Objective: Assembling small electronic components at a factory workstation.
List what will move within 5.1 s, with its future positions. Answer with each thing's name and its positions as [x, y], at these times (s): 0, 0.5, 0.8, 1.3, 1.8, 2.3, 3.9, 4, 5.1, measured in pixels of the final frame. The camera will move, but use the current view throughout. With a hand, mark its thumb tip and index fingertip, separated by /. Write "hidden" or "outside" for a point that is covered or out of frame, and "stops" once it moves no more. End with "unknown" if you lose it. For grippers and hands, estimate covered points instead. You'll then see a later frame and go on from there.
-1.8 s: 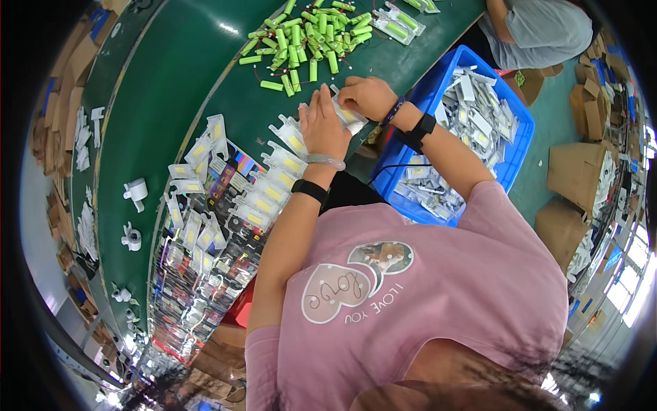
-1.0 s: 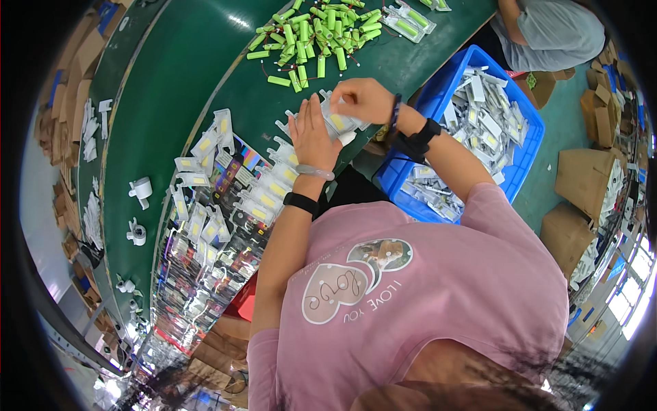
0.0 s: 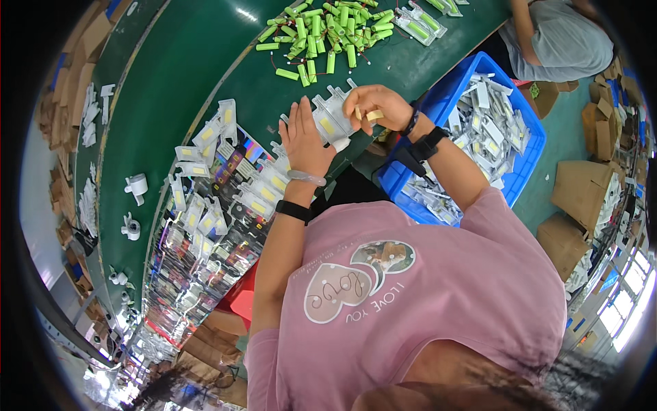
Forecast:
bunch of yellow tape backing strips: [370, 115] [355, 127] [346, 133] [336, 134] [327, 134] [317, 134] hidden hidden hidden
left hand: [344, 141]/[304, 99] [334, 142]/[304, 102] [333, 145]/[304, 103] [322, 145]/[283, 110] [321, 145]/[283, 110] [315, 167]/[270, 132] [302, 185]/[259, 154] [303, 185]/[259, 155] [301, 185]/[258, 159]
right hand: [354, 107]/[349, 112] [323, 119]/[322, 114] [347, 136]/[347, 136] [303, 122]/[303, 123] [320, 128]/[314, 126] [297, 136]/[299, 143] [277, 170]/[280, 163] [277, 170]/[279, 164] [282, 179]/[280, 171]

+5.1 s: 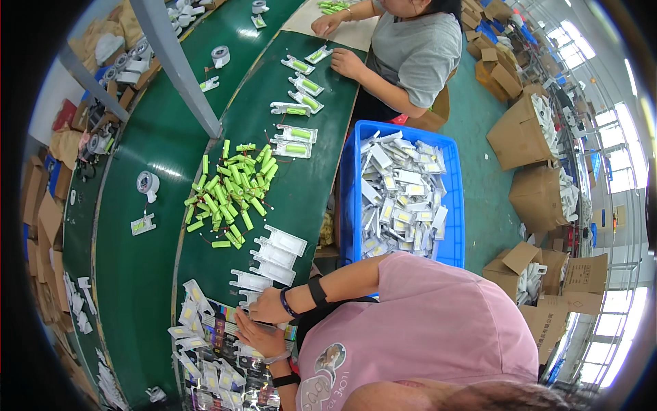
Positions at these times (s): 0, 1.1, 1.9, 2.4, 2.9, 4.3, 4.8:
left hand: [283, 317]/[238, 310] [283, 323]/[238, 322] [284, 336]/[234, 336] [281, 335]/[233, 338] [281, 334]/[234, 336] [280, 345]/[236, 346] [278, 344]/[235, 345]
right hand: [266, 318]/[261, 313] [257, 324]/[256, 322] [256, 337]/[258, 341] [258, 335]/[256, 331] [261, 335]/[260, 333] [255, 346]/[257, 344] [270, 349]/[266, 344]

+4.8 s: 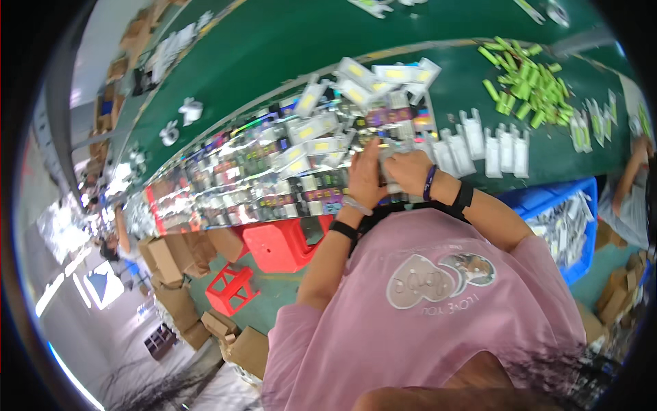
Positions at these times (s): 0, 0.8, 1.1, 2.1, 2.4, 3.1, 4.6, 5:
white lamp assembly with green battery: [370, 5] [370, 5] [370, 5] [370, 5] [333, 31] [344, 23] [396, 138] [402, 146]
left hand: [397, 184]/[375, 139] [396, 186]/[374, 140] [380, 172]/[370, 149] [284, 37]/[287, 25] [325, 23]/[335, 11] [359, 25]/[358, 10] [409, 163]/[409, 121] [412, 172]/[415, 129]
right hand: [392, 178]/[394, 172] [502, 181]/[499, 181] [490, 168]/[490, 160] [535, 182]/[531, 188] [528, 167]/[523, 170] [428, 75]/[425, 61] [428, 159]/[431, 153] [429, 167]/[428, 163]

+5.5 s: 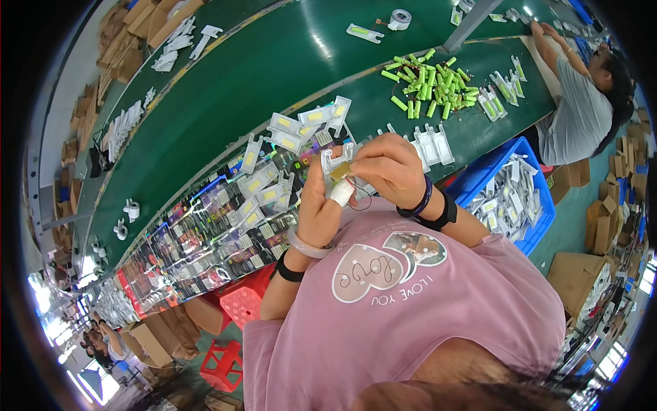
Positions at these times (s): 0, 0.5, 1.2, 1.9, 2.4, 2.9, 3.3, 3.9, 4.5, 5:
white lamp assembly with green battery: [337, 170] [335, 175] [268, 134] [197, 129] stops
white lamp assembly with green battery: [364, 33] [364, 33] [364, 33] [349, 31] [320, 145] [322, 168] [307, 167] [315, 159] [320, 171] [321, 171]
left hand: [347, 182]/[342, 149] [344, 178]/[338, 145] [255, 116]/[269, 108] [235, 120]/[239, 111] [332, 157]/[307, 110] [319, 158]/[327, 147] [312, 159]/[320, 141] [330, 175]/[326, 141] [327, 175]/[328, 145] [326, 170]/[327, 144]
right hand: [358, 171]/[356, 168] [352, 173]/[353, 166] [334, 100]/[330, 89] [352, 36]/[353, 34] [323, 129]/[309, 139] [351, 155]/[351, 146] [335, 150]/[334, 145] [342, 161]/[335, 154] [341, 168]/[336, 161] [337, 169]/[334, 164]

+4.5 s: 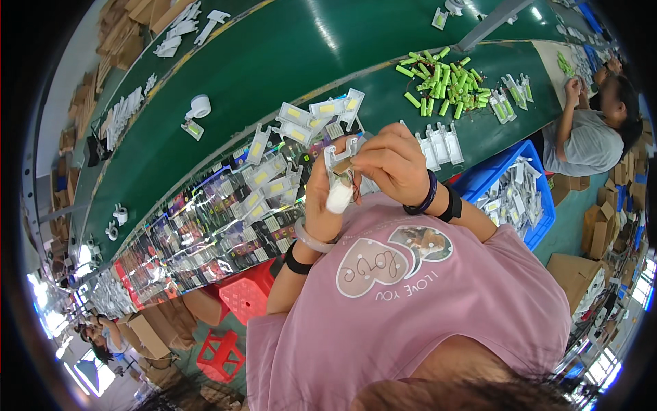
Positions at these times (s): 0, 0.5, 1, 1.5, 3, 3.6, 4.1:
white lamp assembly with green battery: [341, 170] [341, 169] [320, 143] [269, 79] stops
white lamp assembly with green battery: [439, 17] [439, 17] [439, 17] [439, 17] [347, 95] [328, 148] [337, 159]
left hand: [347, 173]/[348, 141] [346, 168]/[346, 141] [321, 137]/[315, 114] [300, 138]/[301, 125] [299, 123]/[295, 107] [331, 153]/[335, 142] [337, 157]/[342, 135]
right hand: [360, 166]/[357, 159] [356, 166]/[355, 162] [331, 124]/[333, 121] [347, 29]/[345, 22] [365, 102]/[367, 102] [367, 146]/[355, 137] [363, 149]/[359, 141]

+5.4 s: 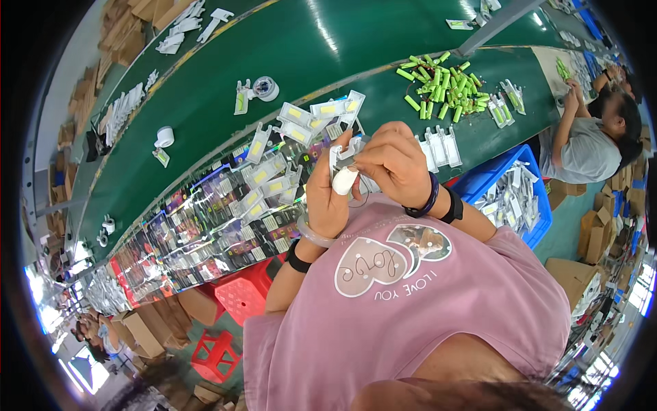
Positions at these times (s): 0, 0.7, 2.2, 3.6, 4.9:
white lamp assembly with green battery: [344, 167] [344, 148] [348, 174] [327, 148] [324, 31]
white lamp assembly with green battery: [459, 24] [459, 24] [459, 24] [459, 24] [432, 10]
left hand: [351, 167]/[346, 135] [348, 158]/[343, 133] [362, 177]/[355, 153] [315, 144]/[314, 129] [325, 136]/[331, 132]
right hand: [362, 163]/[359, 158] [355, 154]/[357, 150] [364, 176]/[364, 174] [328, 139]/[330, 131] [430, 23]/[429, 24]

